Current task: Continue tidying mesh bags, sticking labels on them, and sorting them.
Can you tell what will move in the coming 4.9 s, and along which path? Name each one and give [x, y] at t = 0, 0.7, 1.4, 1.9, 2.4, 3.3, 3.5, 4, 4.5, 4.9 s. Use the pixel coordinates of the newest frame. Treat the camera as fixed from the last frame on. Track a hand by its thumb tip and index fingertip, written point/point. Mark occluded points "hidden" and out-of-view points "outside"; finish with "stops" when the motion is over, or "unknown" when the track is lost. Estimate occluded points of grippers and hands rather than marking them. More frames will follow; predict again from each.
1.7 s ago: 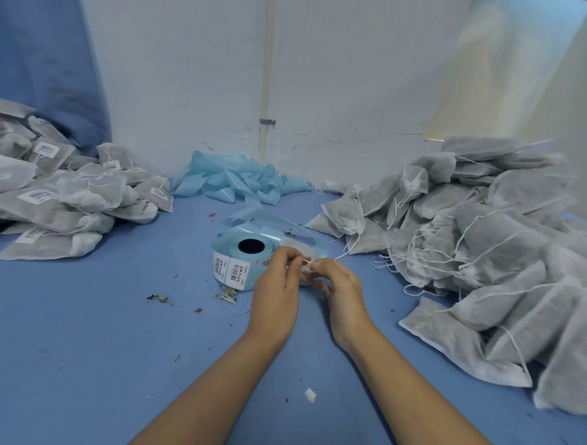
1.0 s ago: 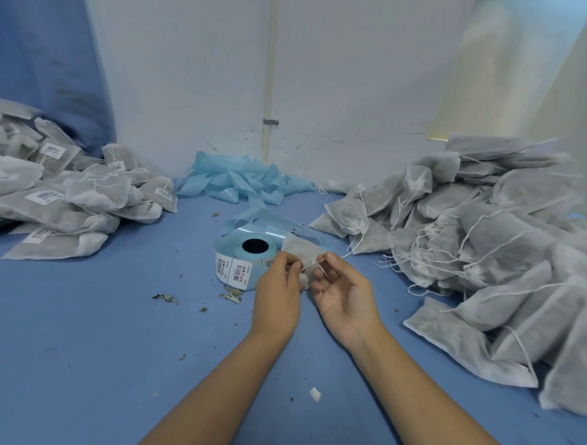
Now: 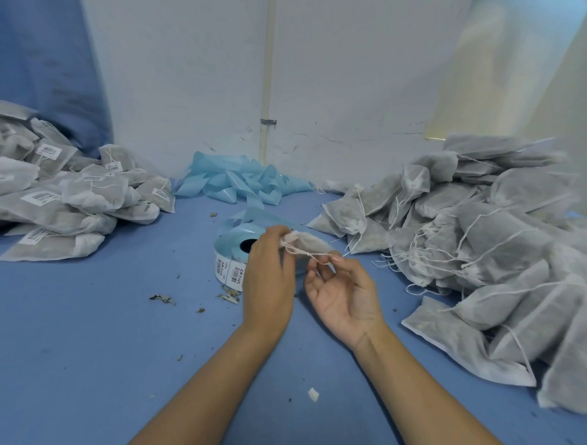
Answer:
filled white mesh drawstring bag: [307, 248] [302, 244] [280, 239] [277, 282] [274, 287] [285, 289] [283, 286] [283, 250] [269, 243] [278, 245]
blue roll of barcode labels: [246, 258] [246, 258] [246, 258] [246, 258] [253, 255] [264, 258] stops
white barcode label: hidden hidden hidden hidden hidden [317, 260] [327, 257] [303, 244] [278, 261] [285, 266]
left hand: [288, 243]/[295, 233] [283, 240]/[285, 218] [283, 231]/[280, 228] [266, 272]/[276, 266] [266, 284]/[276, 276] [284, 285]/[298, 268] [273, 282]/[290, 263] [285, 246]/[287, 232] [272, 238]/[274, 232] [280, 238]/[282, 235]
right hand: [324, 260]/[328, 258] [318, 256]/[326, 259] [305, 278]/[304, 261] [308, 277]/[303, 276] [337, 265]/[328, 255] [315, 264]/[313, 257] [332, 255]/[335, 250] [310, 254]/[309, 243] [283, 271]/[280, 261] [290, 261]/[308, 237]

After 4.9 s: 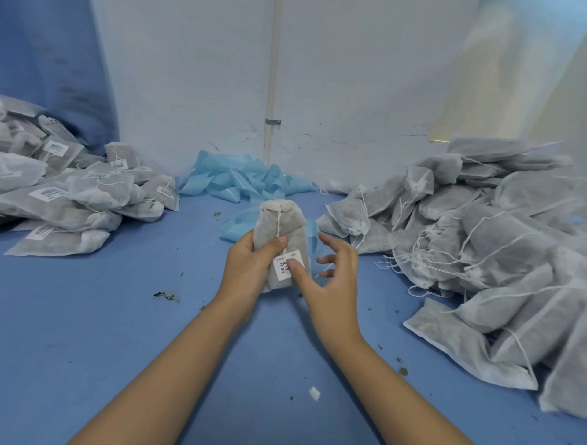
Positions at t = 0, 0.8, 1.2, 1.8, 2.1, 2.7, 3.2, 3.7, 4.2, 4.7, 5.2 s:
filled white mesh drawstring bag: [282, 244] [314, 242] [157, 152] hidden hidden hidden hidden hidden hidden hidden hidden
filled white mesh drawstring bag: [349, 215] [349, 215] [349, 215] [349, 213] [340, 218] [328, 252] [327, 249] [325, 253] [327, 256] [331, 254] [338, 247]
white barcode label: [288, 265] [316, 259] hidden hidden hidden hidden hidden hidden hidden hidden hidden
left hand: [283, 237]/[286, 234] [313, 264]/[313, 273] [264, 215]/[269, 200] [323, 246]/[338, 237] [318, 257]/[332, 247] [311, 266]/[314, 251] [309, 268]/[318, 258] [306, 265]/[310, 266] [309, 273]/[315, 271] [314, 288]/[331, 269] [320, 277]/[326, 271]
right hand: [293, 260]/[311, 236] [323, 248]/[316, 252] [325, 249]/[322, 253] [365, 231]/[361, 222] [358, 237]/[348, 228] [343, 263]/[331, 253] [337, 266]/[326, 252] [335, 271]/[318, 267] [338, 276]/[326, 280] [326, 273]/[319, 270] [341, 261]/[336, 257]

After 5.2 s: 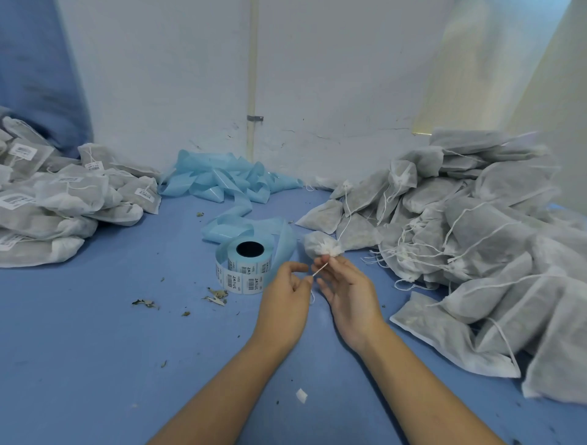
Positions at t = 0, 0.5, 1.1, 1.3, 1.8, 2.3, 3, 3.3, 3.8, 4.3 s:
filled white mesh drawstring bag: [322, 245] [310, 247] [304, 241] [306, 250] [308, 254] [310, 254] [309, 254] stops
left hand: [305, 276]/[311, 270] [300, 268]/[296, 268] [299, 261]/[312, 262] [309, 272]/[313, 279] [292, 257]/[297, 265] [296, 261]/[302, 266] [295, 265]/[301, 267] [290, 264]/[297, 267] [287, 259]/[296, 260] [282, 272]/[297, 247]
right hand: [326, 259]/[321, 255] [322, 264]/[318, 273] [309, 271]/[302, 238] [316, 265]/[304, 253] [310, 262]/[309, 256] [299, 274]/[296, 275] [315, 264]/[314, 266] [309, 272]/[303, 273] [301, 282]/[291, 283] [301, 276]/[300, 278]

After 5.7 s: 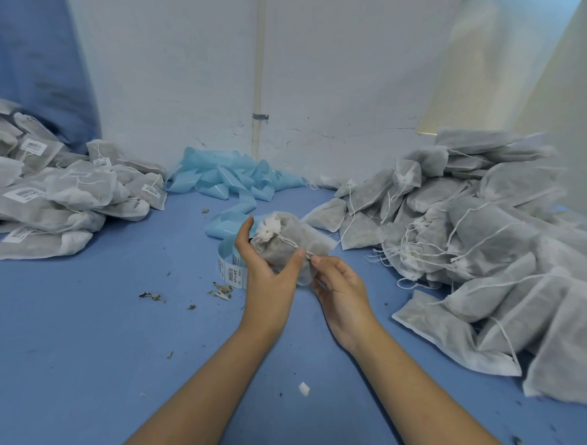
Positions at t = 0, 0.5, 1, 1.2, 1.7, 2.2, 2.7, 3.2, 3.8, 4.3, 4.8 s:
filled white mesh drawstring bag: [292, 244] [282, 239] [255, 275] [249, 286] [259, 289] [258, 289] [261, 298] [261, 299] [267, 276] [268, 257] [257, 249]
blue roll of barcode labels: [239, 261] [239, 261] [239, 261] [239, 261] [254, 253] [228, 253] stops
white barcode label: hidden hidden hidden hidden hidden hidden [292, 262] [289, 268] [324, 252] [281, 258] [270, 263]
left hand: [299, 248]/[256, 212] [283, 238]/[272, 223] [242, 255]/[251, 245] [239, 268]/[247, 272] [248, 262]/[267, 244] [245, 268]/[253, 278] [261, 279]/[283, 272] [264, 279]/[285, 274] [257, 263]/[273, 234] [266, 253]/[266, 230] [260, 240]/[257, 224]
right hand: [310, 260]/[313, 262] [288, 279]/[290, 279] [283, 286]/[282, 236] [277, 287]/[263, 251] [310, 267]/[307, 271] [323, 264]/[319, 265] [301, 272]/[303, 247] [297, 269]/[286, 268] [334, 253]/[328, 247] [295, 263]/[290, 248] [280, 273]/[275, 261]

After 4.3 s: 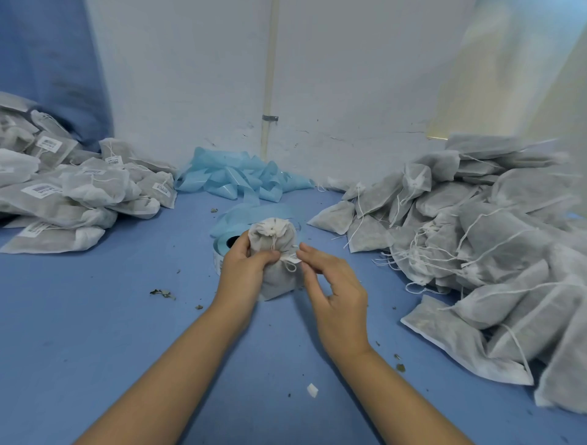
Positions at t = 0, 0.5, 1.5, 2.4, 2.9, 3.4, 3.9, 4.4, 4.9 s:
filled white mesh drawstring bag: [277, 258] [266, 249] [291, 251] [103, 163] [173, 202] stops
filled white mesh drawstring bag: hidden hidden hidden hidden hidden [436, 242] [341, 229] [312, 244] [289, 208]
white barcode label: [291, 259] [279, 263] [299, 262] [222, 223] [183, 203] stops
left hand: [276, 253]/[276, 231] [270, 240]/[268, 224] [298, 246]/[302, 264] [268, 232]/[257, 208] [322, 260]/[340, 255] [362, 271]/[384, 269] [308, 258]/[310, 244] [299, 258]/[301, 259] [275, 220]/[278, 219]
right hand: [306, 264]/[300, 249] [290, 274]/[284, 262] [312, 255]/[299, 259] [306, 270]/[300, 264] [366, 260]/[394, 236] [428, 258]/[426, 246] [350, 255]/[332, 251] [324, 259]/[311, 266] [305, 273]/[302, 249]

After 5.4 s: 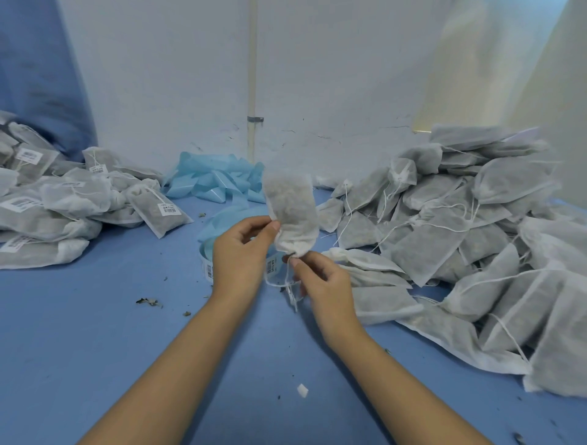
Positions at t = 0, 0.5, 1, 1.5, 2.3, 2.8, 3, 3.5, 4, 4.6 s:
filled white mesh drawstring bag: [293, 211] [308, 248] [299, 252] [301, 249] [313, 247] [316, 244] [307, 251] [310, 250] [317, 223] [304, 242]
left hand: [275, 220]/[275, 218] [295, 257]/[303, 262] [289, 261]/[291, 268] [294, 266]/[298, 265] [296, 284]/[316, 254] [296, 269]/[298, 274] [290, 265]/[290, 268] [298, 268]/[294, 272] [298, 258]/[308, 249] [311, 268]/[322, 258]
right hand: [291, 261]/[286, 259] [303, 259]/[303, 261] [286, 279]/[285, 288] [311, 260]/[307, 269] [308, 268]/[306, 265] [318, 258]/[312, 260] [316, 261]/[312, 266] [311, 266]/[307, 273] [309, 274]/[307, 234] [316, 260]/[310, 239]

